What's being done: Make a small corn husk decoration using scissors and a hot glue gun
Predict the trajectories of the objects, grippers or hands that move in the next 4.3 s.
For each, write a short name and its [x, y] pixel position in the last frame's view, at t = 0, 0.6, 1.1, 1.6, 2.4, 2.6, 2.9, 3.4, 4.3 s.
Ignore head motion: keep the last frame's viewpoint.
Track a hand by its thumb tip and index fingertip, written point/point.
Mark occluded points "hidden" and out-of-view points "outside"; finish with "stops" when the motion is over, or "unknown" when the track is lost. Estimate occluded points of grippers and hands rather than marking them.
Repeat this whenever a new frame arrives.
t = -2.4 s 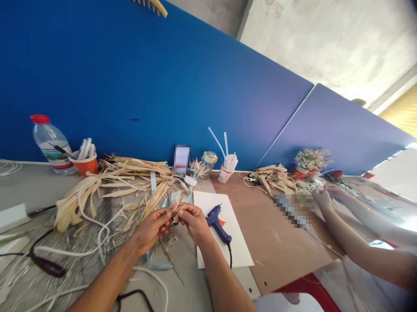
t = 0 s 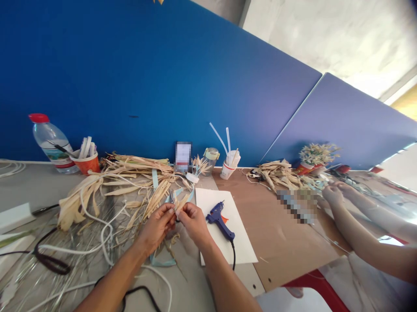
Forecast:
small pale corn husk piece: [180, 205] [178, 205] [166, 202] [176, 202] [177, 204] stops
left hand: [177, 209]/[176, 211] [175, 207]/[174, 211] [168, 203]/[167, 206] [171, 209]/[168, 212] [174, 207]/[172, 209] [172, 206]/[172, 208] [176, 209]/[172, 210] [175, 208]/[170, 212] [176, 207]/[174, 210]
right hand: [178, 211]/[181, 216] [176, 212]/[178, 215] [193, 202]/[191, 203] [189, 209]/[185, 198] [182, 202]/[182, 202] [187, 201]/[186, 201] [186, 203]/[183, 202] [183, 204]/[185, 205] [184, 203]/[184, 209]

